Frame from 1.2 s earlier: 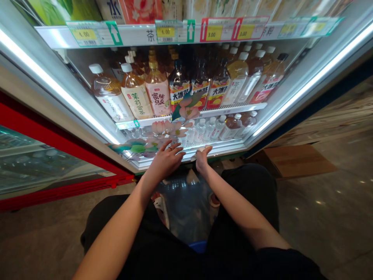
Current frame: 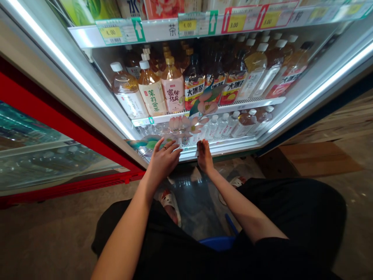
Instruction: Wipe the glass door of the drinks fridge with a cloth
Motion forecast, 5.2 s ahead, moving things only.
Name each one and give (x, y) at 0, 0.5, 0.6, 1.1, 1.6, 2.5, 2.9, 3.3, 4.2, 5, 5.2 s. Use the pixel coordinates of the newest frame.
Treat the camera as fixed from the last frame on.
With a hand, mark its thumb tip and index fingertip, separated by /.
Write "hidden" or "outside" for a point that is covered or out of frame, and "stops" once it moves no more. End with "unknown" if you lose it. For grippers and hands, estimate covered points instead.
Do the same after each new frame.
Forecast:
left hand: (179, 154)/(183, 151) (177, 162)/(181, 157) (175, 162)/(179, 156) (166, 165)/(172, 158) (161, 166)/(167, 159) (153, 165)/(158, 158) (148, 167)/(152, 161) (145, 167)/(150, 162) (133, 171)/(137, 165) (125, 173)/(129, 164) (124, 172)/(129, 163)
right hand: (201, 152)/(199, 139) (197, 153)/(189, 145) (199, 151)/(193, 141) (196, 151)/(187, 142) (192, 151)/(182, 143) (183, 153)/(169, 149) (175, 155)/(163, 152) (168, 155)/(155, 151) (152, 155)/(134, 151) (150, 159)/(131, 161) (147, 160)/(132, 162)

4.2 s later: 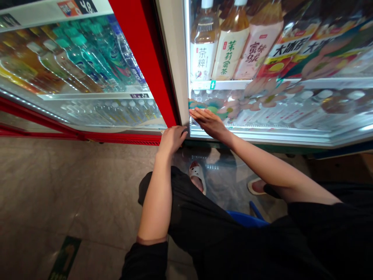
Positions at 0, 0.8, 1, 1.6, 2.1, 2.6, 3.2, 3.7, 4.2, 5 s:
small whitish cloth: hidden hidden (187, 119) (187, 127) (189, 129) (187, 132) (191, 134) (185, 134) (188, 133) (193, 131)
left hand: (185, 132)/(188, 129) (180, 131)/(183, 126) (180, 130)/(183, 124) (182, 133)/(186, 129) (182, 133)/(185, 128) (182, 135)/(186, 131) (195, 131)/(193, 132) (186, 127)/(183, 129) unknown
right hand: (202, 123)/(190, 114) (197, 127)/(184, 123) (195, 127)/(183, 125) (193, 131)/(183, 127) (195, 133)/(185, 130) (198, 136)/(188, 131) (197, 141)/(188, 129) (224, 144)/(212, 138) (244, 149)/(231, 145) (240, 142)/(225, 138)

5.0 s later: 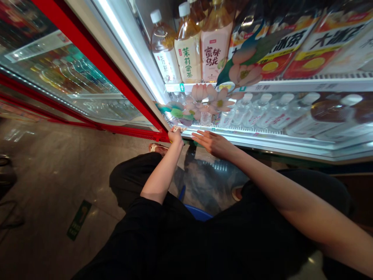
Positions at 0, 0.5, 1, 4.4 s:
small whitish cloth: (177, 129) (179, 130) (179, 129) (216, 136)
left hand: (175, 123)/(172, 124) (176, 124)/(173, 125) (178, 124)/(174, 124) (214, 129)/(210, 128)
right hand: (207, 143)/(191, 138) (208, 143)/(191, 137) (209, 144)/(196, 138) (242, 155)/(233, 144)

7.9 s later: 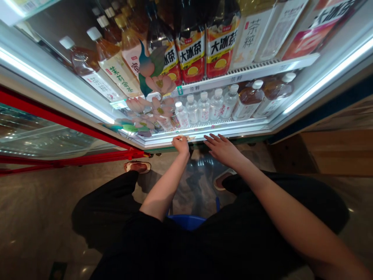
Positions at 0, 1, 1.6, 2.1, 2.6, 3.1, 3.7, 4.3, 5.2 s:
small whitish cloth: (185, 139) (191, 136) (196, 135) (201, 135) (204, 133) (208, 132) (213, 131) (212, 130) (210, 129)
left hand: (180, 131)/(176, 131) (189, 132)/(187, 133) unknown
right hand: (210, 150)/(203, 143) (213, 149)/(206, 141) (218, 147)/(210, 137) (220, 147)/(213, 136) (224, 147)/(218, 137) (225, 147)/(218, 137) (227, 147)/(222, 136) (229, 145)/(224, 134) (211, 127)/(213, 123)

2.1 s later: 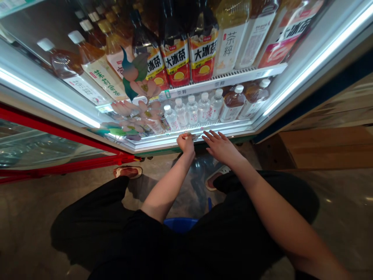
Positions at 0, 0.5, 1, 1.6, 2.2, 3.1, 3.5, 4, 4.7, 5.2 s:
small whitish cloth: (191, 137) (194, 135) (198, 134) (202, 133) (201, 132) (199, 131) (201, 130) (206, 125) (212, 134) (210, 133)
left hand: (191, 131)/(187, 134) (190, 130)/(188, 133) (192, 128)/(191, 129) (195, 127)/(195, 129) unknown
right hand: (209, 148)/(202, 138) (213, 148)/(207, 138) (213, 148)/(207, 139) (215, 148)/(210, 137) (217, 145)/(212, 136) (199, 129)/(202, 125) (205, 131)/(200, 130) (208, 128)/(204, 124) (215, 133)/(214, 132) (215, 124)/(217, 130)

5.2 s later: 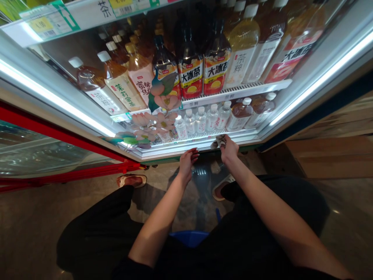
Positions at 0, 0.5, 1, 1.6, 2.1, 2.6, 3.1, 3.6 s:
small whitish cloth: (219, 142) (216, 144) (213, 144) (213, 145) (220, 145) (224, 142) (227, 141) (228, 140)
left hand: (193, 152)/(196, 149) (194, 153)/(196, 150) (196, 154)/(198, 152) (197, 160)/(199, 157) (200, 157)/(201, 155) (199, 159)/(200, 157) stops
right hand: (224, 133)/(225, 139) (217, 135)/(225, 139) (214, 137)/(222, 139) (215, 136)/(223, 139) (223, 134)/(230, 139) (227, 133)/(234, 138) (231, 132)/(236, 135) (231, 133)/(237, 135)

